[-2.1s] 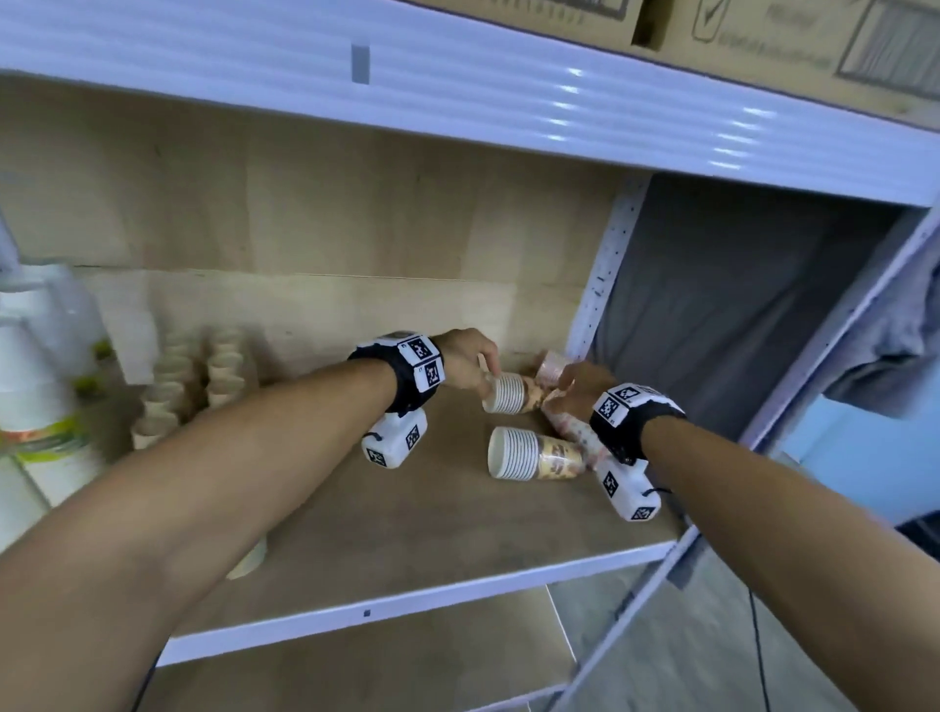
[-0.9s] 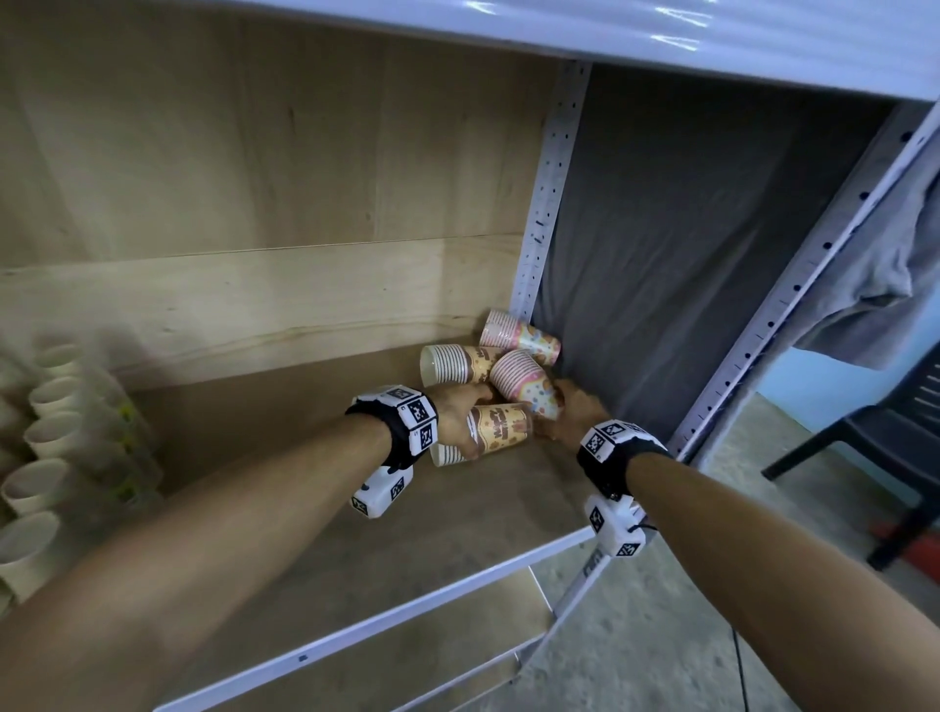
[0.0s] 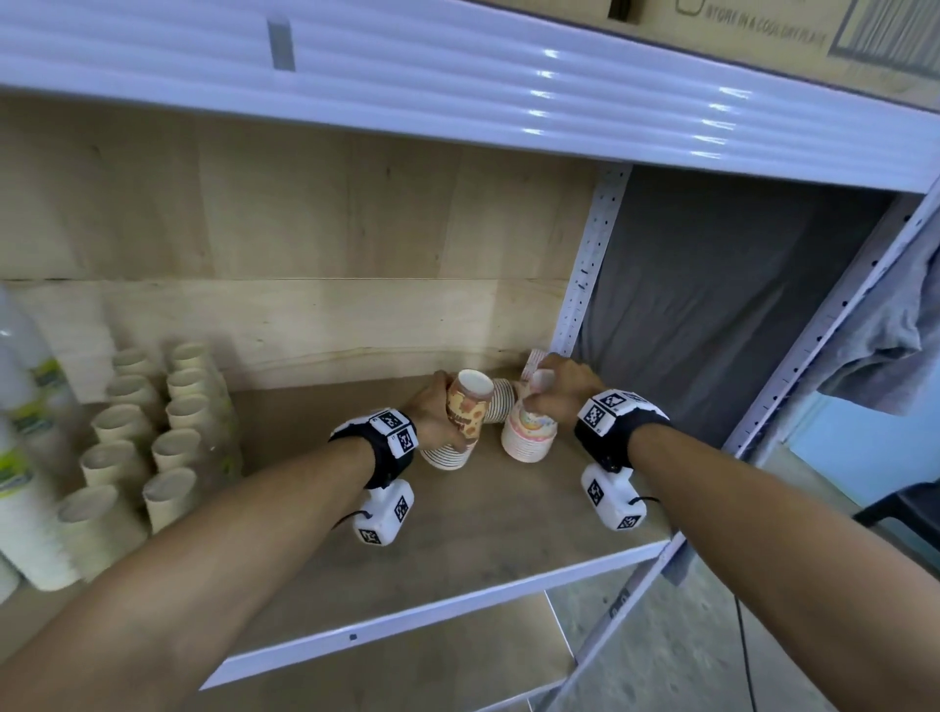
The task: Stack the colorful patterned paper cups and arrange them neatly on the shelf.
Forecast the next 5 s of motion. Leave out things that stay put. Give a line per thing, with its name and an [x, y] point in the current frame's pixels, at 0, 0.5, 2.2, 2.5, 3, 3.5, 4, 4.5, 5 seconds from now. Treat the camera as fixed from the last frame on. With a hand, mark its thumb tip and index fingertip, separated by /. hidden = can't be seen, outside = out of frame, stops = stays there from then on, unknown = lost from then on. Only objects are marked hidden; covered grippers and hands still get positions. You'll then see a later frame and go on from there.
brown patterned paper cup stack: [461, 418] [453, 439] [297, 481] [306, 494] stops
pink patterned paper cup stack: [530, 423] [502, 442] [358, 452] [377, 471] stops
brown patterned paper cup stack: [501, 399] [501, 399] [501, 399] [501, 399] [501, 399] [540, 458] [530, 459] [529, 455] [526, 437]
pink patterned paper cup stack: [536, 363] [536, 363] [536, 363] [536, 363] [536, 363] [572, 390] [576, 387] [570, 390] [551, 355]
left hand: [467, 445]/[455, 392] [467, 460]/[450, 403] [317, 435]/[315, 413] [366, 386]/[365, 366] [486, 387]/[489, 359] [544, 405]/[550, 364] [545, 412]/[555, 378] [531, 415]/[547, 381] [515, 386]/[523, 345]
right hand: [527, 400]/[542, 378] [497, 428]/[508, 404] [354, 441]/[358, 403] [406, 424]/[413, 375] [552, 423]/[555, 387] [568, 451]/[559, 424] [547, 474]/[547, 420] [553, 461]/[546, 428] [550, 458]/[555, 426]

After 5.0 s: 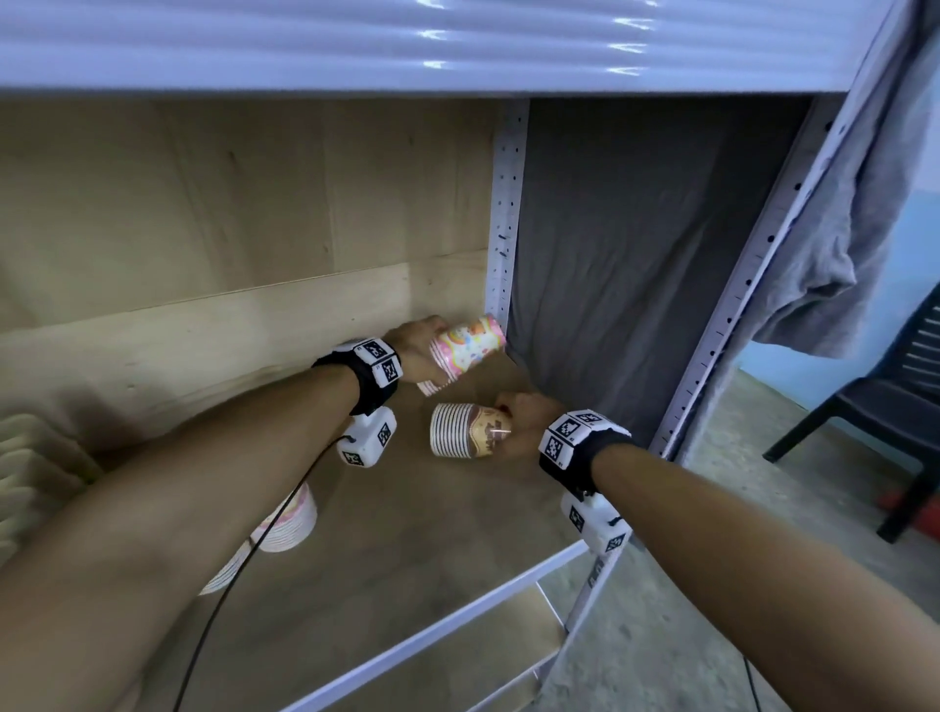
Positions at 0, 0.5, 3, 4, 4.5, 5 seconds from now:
brown patterned paper cup stack: [468, 430] [449, 406] [413, 361] [402, 351] stops
pink patterned paper cup stack: [463, 349] [411, 359] [358, 361] [357, 354] [356, 355] [335, 395]
left hand: [443, 381]/[447, 332] [423, 401]/[393, 359] [365, 330]/[369, 306] [365, 342]/[364, 314] [358, 336]/[357, 301] [227, 359]/[223, 319]
right hand: [493, 453]/[496, 415] [452, 395]/[457, 356] [403, 333]/[397, 316] [390, 323]/[390, 325] [387, 316]/[377, 292] [286, 339]/[280, 314]

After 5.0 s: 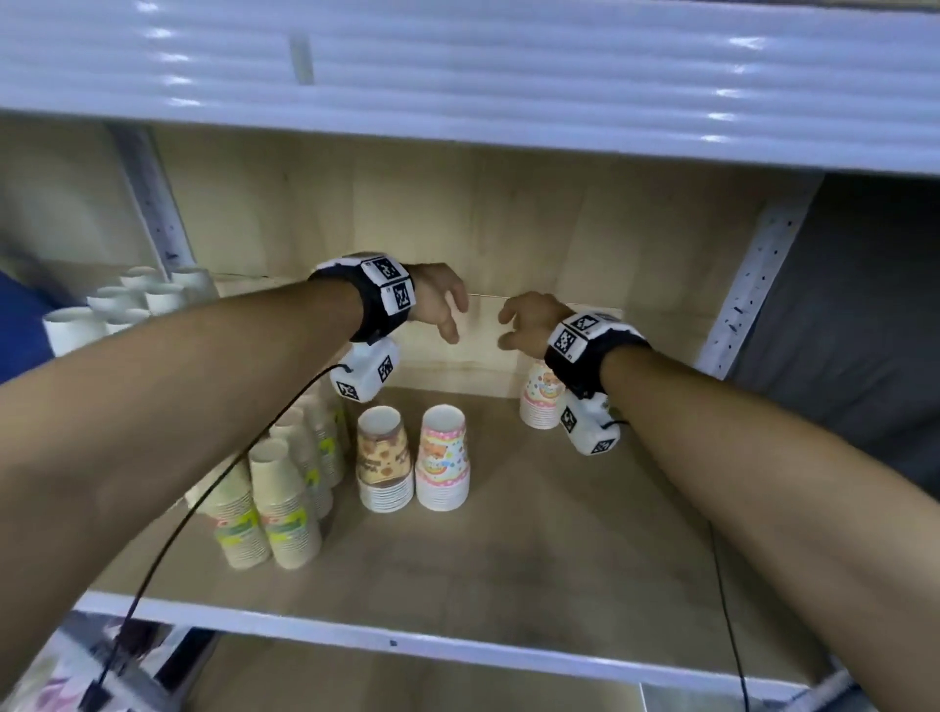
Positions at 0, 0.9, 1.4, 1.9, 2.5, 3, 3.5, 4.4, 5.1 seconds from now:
brown patterned paper cup stack: [383, 460] [377, 474] [390, 463] [492, 414] [549, 426] [556, 416] [567, 393] [592, 421] [604, 420]
pink patterned paper cup stack: [442, 458] [439, 464] [458, 464] [560, 469] [567, 476] [567, 474] [568, 473] [541, 434] [545, 414]
left hand: [455, 342]/[462, 312] [400, 433]/[410, 398] [407, 419]/[416, 395] [512, 383]/[518, 358] [574, 395]/[586, 384] [562, 381]/[565, 367] [581, 460]/[575, 433] [556, 414]/[551, 394] [565, 400]/[551, 379]
right hand: [500, 342]/[502, 321] [439, 440]/[436, 399] [460, 445]/[457, 406] [563, 449]/[564, 407] [578, 449]/[579, 430] [599, 401]/[603, 392] [565, 412]/[566, 386] [580, 409]/[580, 387] [596, 411]/[602, 394]

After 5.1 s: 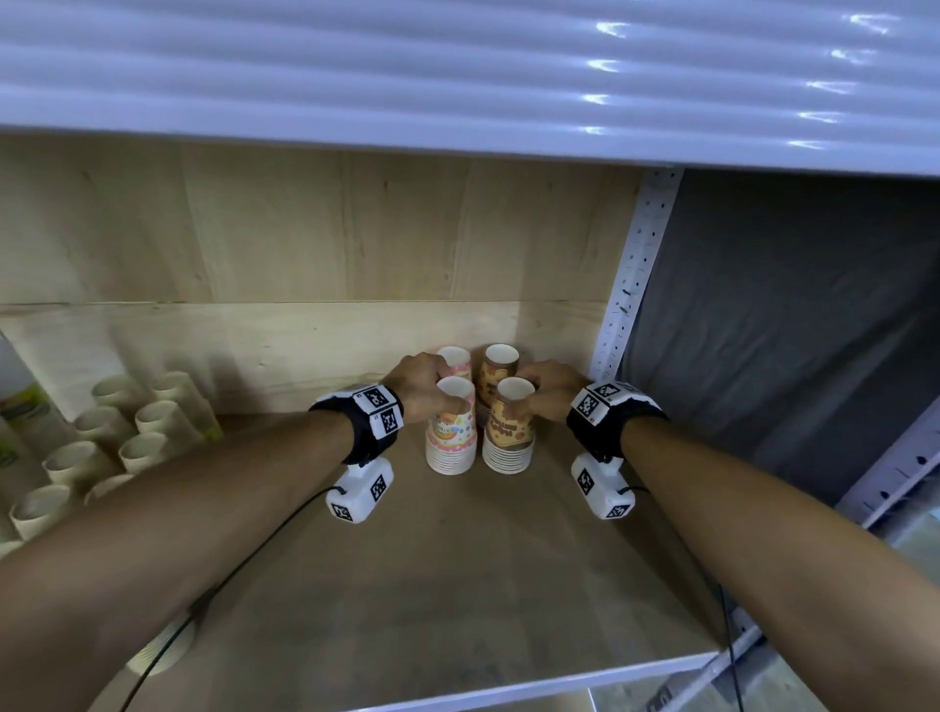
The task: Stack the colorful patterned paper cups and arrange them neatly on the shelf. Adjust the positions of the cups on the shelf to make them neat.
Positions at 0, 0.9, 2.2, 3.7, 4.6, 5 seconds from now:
brown patterned paper cup stack: [510, 426] [506, 426] [461, 464] stops
pink patterned paper cup stack: [451, 426] [455, 429] [411, 445] stops
beige paper cup pack with label: hidden hidden hidden outside [143, 534] [238, 433]
beige paper cup pack with label: hidden hidden hidden outside [208, 561] [312, 444]
left hand: [470, 408]/[454, 385] [470, 409]/[462, 387] [433, 357]/[416, 331] [1, 600]/[39, 546] [178, 444]/[202, 417] [259, 380]/[273, 357]
right hand: [503, 414]/[507, 394] [497, 399]/[497, 383] [436, 368]/[441, 343] [52, 589]/[58, 547] [252, 467]/[257, 443] [347, 393]/[350, 373]

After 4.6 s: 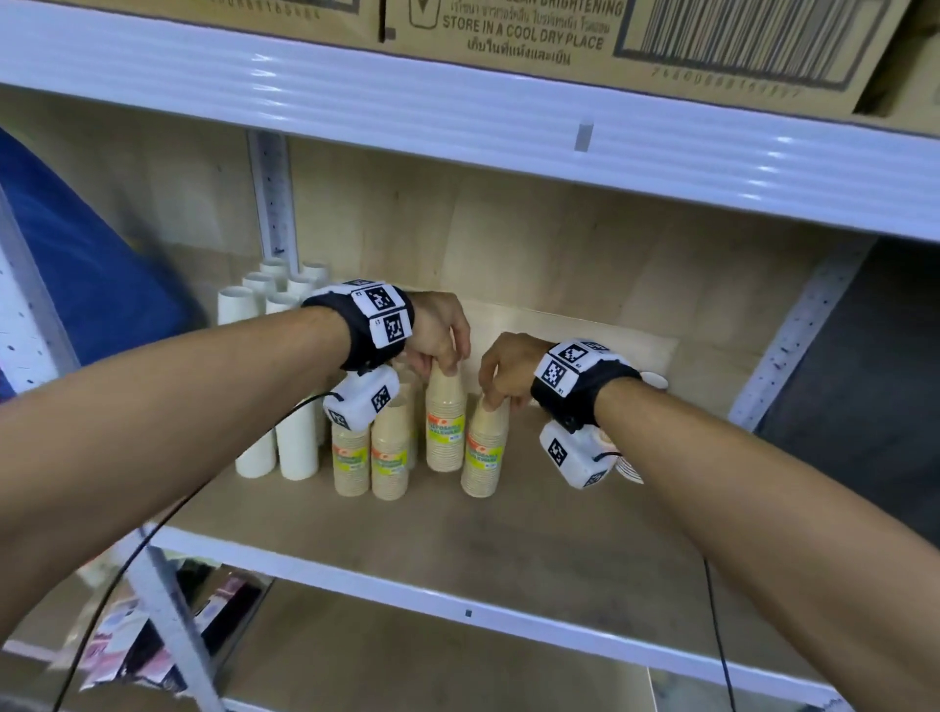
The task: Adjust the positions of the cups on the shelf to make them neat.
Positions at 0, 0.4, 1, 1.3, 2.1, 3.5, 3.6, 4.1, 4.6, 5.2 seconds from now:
beige paper cup pack with label: [445, 418] [480, 376] [489, 351] [485, 350] stops
beige paper cup pack with label: [485, 445] [528, 398] [520, 360] [512, 356] [504, 352] stops
beige paper cup pack with label: [351, 455] [351, 455] [351, 455] [351, 455] [351, 455] [351, 447] [353, 448] [377, 450] [450, 411] [472, 381]
beige paper cup pack with label: [389, 452] [389, 452] [389, 452] [389, 452] [389, 452] [389, 452] [389, 453] [415, 454] [497, 416] [535, 379]
left hand: [452, 374]/[463, 362] [486, 350]/[494, 336] [491, 336]/[494, 325] [491, 329]/[493, 323] [480, 322]/[477, 311] [361, 414]/[371, 397] [362, 419]/[371, 401] [390, 410]/[403, 393] [458, 376]/[467, 360] [477, 357]/[483, 345]
right hand: [488, 404]/[488, 390] [542, 375]/[541, 362] [532, 345]/[526, 340] [519, 342]/[517, 341] [496, 320]/[497, 310] [374, 417]/[388, 406] [378, 424]/[387, 405] [410, 420]/[418, 403] [501, 389]/[504, 374] [543, 369]/[542, 354]

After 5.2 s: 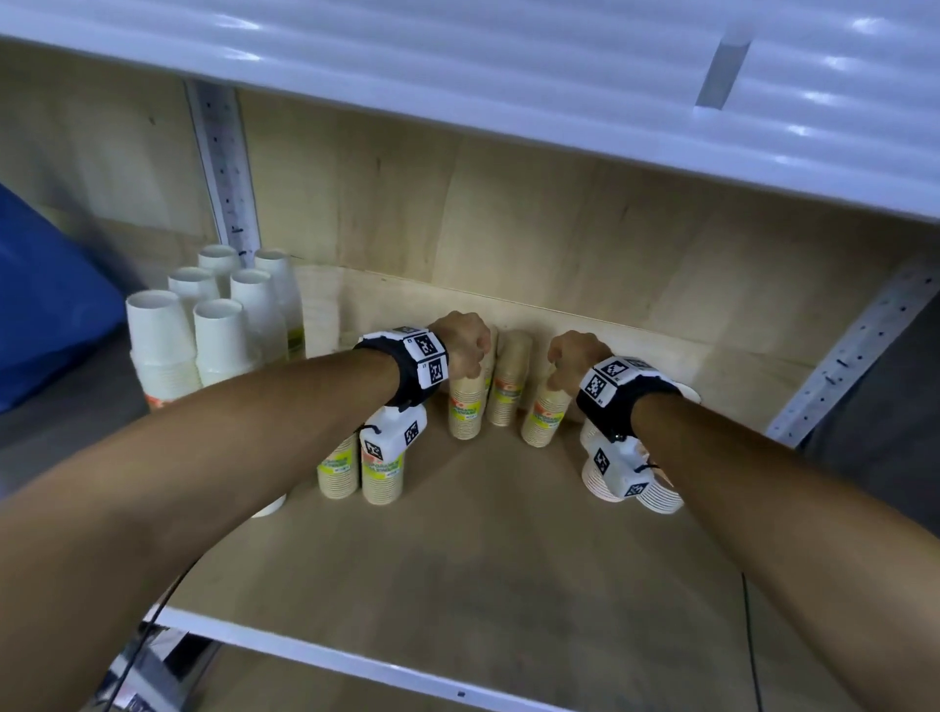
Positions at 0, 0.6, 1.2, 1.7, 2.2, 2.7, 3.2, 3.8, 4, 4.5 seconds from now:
beige paper cup pack with label: [546, 407] [540, 383] [538, 385] [535, 411] [535, 411] [535, 411] [535, 411] hidden hidden hidden
beige paper cup pack with label: [338, 465] [338, 465] [338, 465] [338, 465] [338, 465] [332, 453] [332, 457] [428, 437] [468, 423] [510, 398]
beige paper cup pack with label: [382, 465] [382, 465] [382, 465] [382, 465] [382, 465] [378, 457] [380, 459] [479, 451] [519, 444] [546, 421]
left hand: [475, 370]/[483, 353] [480, 363]/[492, 353] [488, 354]/[493, 346] [461, 330]/[459, 306] [368, 359]/[370, 334] [349, 397]/[352, 381] [340, 406]/[348, 398] [436, 384]/[446, 373] [479, 376]/[485, 364] [519, 358]/[525, 358]
right hand: [554, 382]/[552, 363] [543, 358]/[543, 347] [548, 347]/[554, 346] [490, 326]/[494, 308] [398, 358]/[392, 353] [354, 425]/[373, 409] [367, 433]/[382, 406] [480, 414]/[492, 396] [524, 410]/[532, 391] [552, 385]/[557, 374]

